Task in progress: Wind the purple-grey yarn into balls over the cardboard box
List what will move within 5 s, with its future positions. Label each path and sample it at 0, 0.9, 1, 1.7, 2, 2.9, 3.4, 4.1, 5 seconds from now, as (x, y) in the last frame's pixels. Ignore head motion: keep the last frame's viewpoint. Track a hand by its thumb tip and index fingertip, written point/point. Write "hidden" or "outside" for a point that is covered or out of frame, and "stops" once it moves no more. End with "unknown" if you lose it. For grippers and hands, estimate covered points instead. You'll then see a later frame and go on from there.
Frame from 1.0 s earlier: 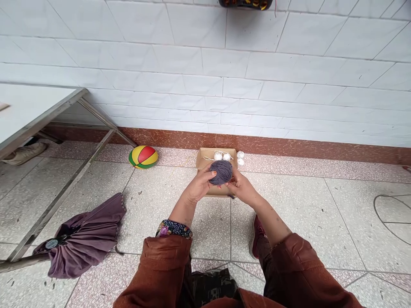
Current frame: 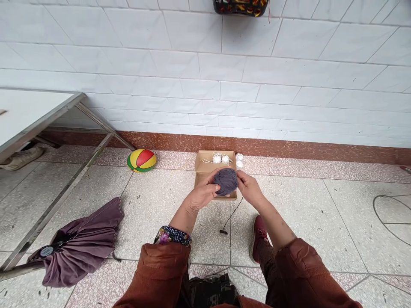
large purple-grey yarn ball: (225, 181) (228, 189) (224, 184) (223, 182) (226, 189) (215, 176) (231, 191) (219, 175) (218, 177)
small purple-grey yarn bundle: (223, 232) (220, 209) (220, 209) (225, 211) (235, 206) (229, 205) (229, 202) (230, 198) (232, 200)
left hand: (221, 187)/(228, 169) (226, 204)/(232, 174) (225, 198)/(228, 172) (228, 193)/(224, 170) (230, 194)/(228, 174) (223, 184)/(213, 166) (235, 204)/(233, 173) (219, 180)/(215, 167) (212, 178)/(221, 173)
right hand: (233, 176)/(233, 182) (233, 176)/(231, 180) (231, 178)/(229, 183) (228, 183)/(228, 187) (230, 182)/(228, 185) (226, 189)/(225, 192) (233, 175)/(232, 180) (229, 183)/(230, 189) (231, 182)/(229, 186)

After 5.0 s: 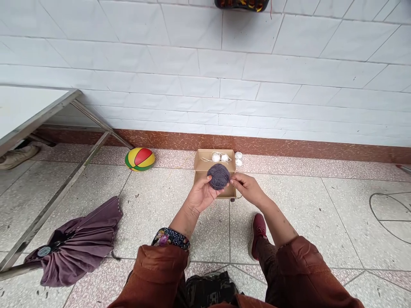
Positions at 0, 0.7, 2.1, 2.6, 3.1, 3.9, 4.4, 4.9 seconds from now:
large purple-grey yarn ball: (218, 176) (222, 182) (231, 191) (213, 172) (220, 183) (226, 194) (219, 178) (216, 180)
small purple-grey yarn bundle: (232, 199) (230, 208) hidden (238, 196) (235, 197) (231, 194) (228, 191) hidden
left hand: (212, 177)/(221, 172) (226, 191)/(225, 173) (226, 199)/(231, 172) (215, 174)/(212, 165) (226, 189)/(221, 172) (221, 192)/(233, 177) (213, 180)/(220, 167) (221, 185)/(217, 170)

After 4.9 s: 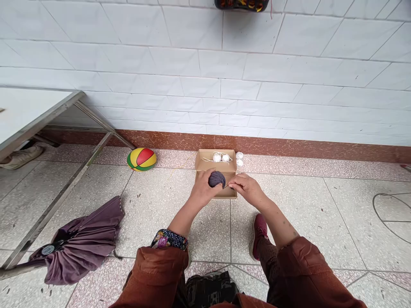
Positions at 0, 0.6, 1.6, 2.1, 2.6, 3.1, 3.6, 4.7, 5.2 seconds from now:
large purple-grey yarn ball: (216, 180) (227, 195) (212, 183) (216, 179) (210, 171) (223, 189) (210, 172) (208, 172) (215, 183)
small purple-grey yarn bundle: hidden hidden hidden hidden (233, 205) (232, 200) (231, 196) (234, 199) hidden
left hand: (221, 184)/(217, 170) (221, 191)/(233, 177) (201, 180)/(216, 172) (209, 177)/(220, 173) (216, 176)/(210, 165) (218, 190)/(228, 176) (216, 179)/(211, 164) (214, 177)/(210, 161) (207, 177)/(224, 172)
right hand: (229, 183)/(227, 187) (232, 181)/(230, 184) (235, 190)/(231, 182) (227, 188)/(221, 180) (224, 189)/(222, 191) (233, 179)/(227, 179) (229, 182)/(227, 185) (230, 183)/(226, 186) (232, 183)/(226, 178)

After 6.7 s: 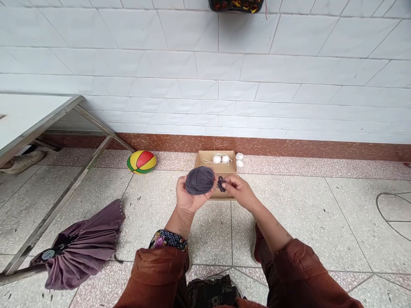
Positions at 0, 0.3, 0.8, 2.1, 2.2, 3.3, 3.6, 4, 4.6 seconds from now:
large purple-grey yarn ball: (200, 181) (193, 176) (194, 177) (211, 178) (219, 182) (225, 194) (220, 181) (213, 177) (221, 186)
small purple-grey yarn bundle: (221, 183) (224, 183) (227, 182) hidden hidden hidden hidden (228, 204) (239, 205)
left hand: (189, 174)/(209, 171) (181, 171)/(198, 164) (182, 173)/(200, 166) (201, 172)/(210, 170) (211, 177)/(219, 174) (225, 199)/(230, 178) (217, 188)/(222, 174) (218, 181)/(214, 169) (214, 188)/(226, 177)
right hand: (223, 185)/(224, 187) (225, 185)/(227, 181) (228, 179)/(227, 178) (241, 168)/(237, 160) (231, 174)/(224, 166) (231, 177)/(229, 182) (230, 181)/(226, 185) (223, 189)/(222, 194) (231, 180)/(229, 187)

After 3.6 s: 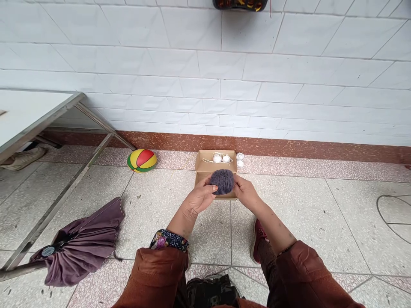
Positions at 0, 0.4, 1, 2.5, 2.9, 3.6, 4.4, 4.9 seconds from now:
large purple-grey yarn ball: (222, 181) (214, 176) (223, 186) (197, 172) (187, 165) (159, 164) (205, 179) (215, 206)
small purple-grey yarn bundle: hidden (229, 204) (240, 205) hidden (232, 188) (258, 174) hidden hidden
left hand: (218, 188)/(224, 174) (220, 180)/(215, 169) (215, 188)/(228, 177) (183, 172)/(196, 160) (174, 168)/(185, 164) (146, 169)/(157, 162) (202, 179)/(206, 171) (212, 213)/(218, 187)
right hand: (231, 181)/(228, 185) (225, 189)/(223, 194) (232, 180)/(230, 187) unknown

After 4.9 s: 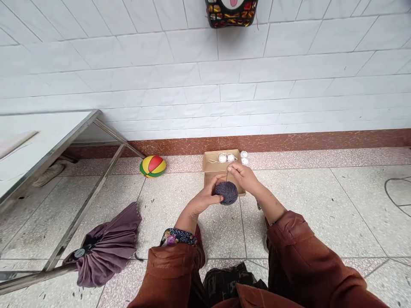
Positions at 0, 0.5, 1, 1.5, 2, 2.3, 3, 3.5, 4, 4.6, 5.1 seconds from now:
large purple-grey yarn ball: (226, 192) (212, 175) (224, 173) (232, 186) (219, 181) (231, 194) (198, 172) (207, 175) (227, 184) (208, 182) (204, 181)
left hand: (224, 198)/(227, 177) (210, 176)/(211, 170) (223, 175)/(223, 168) (224, 187)/(232, 175) (221, 185)/(219, 170) (224, 192)/(232, 175) (191, 176)/(194, 164) (198, 178)/(204, 165) (218, 184)/(226, 177) (196, 184)/(208, 167) (192, 184)/(207, 168)
right hand: (227, 168)/(227, 174) (222, 188)/(218, 190) (228, 191)/(226, 194) (237, 181)/(233, 184) (230, 191)/(231, 197) (237, 176)/(238, 182) (236, 175)/(232, 179) (238, 171)/(237, 176) (235, 175)/(235, 178) (243, 177)/(238, 178) (239, 176)/(234, 166)

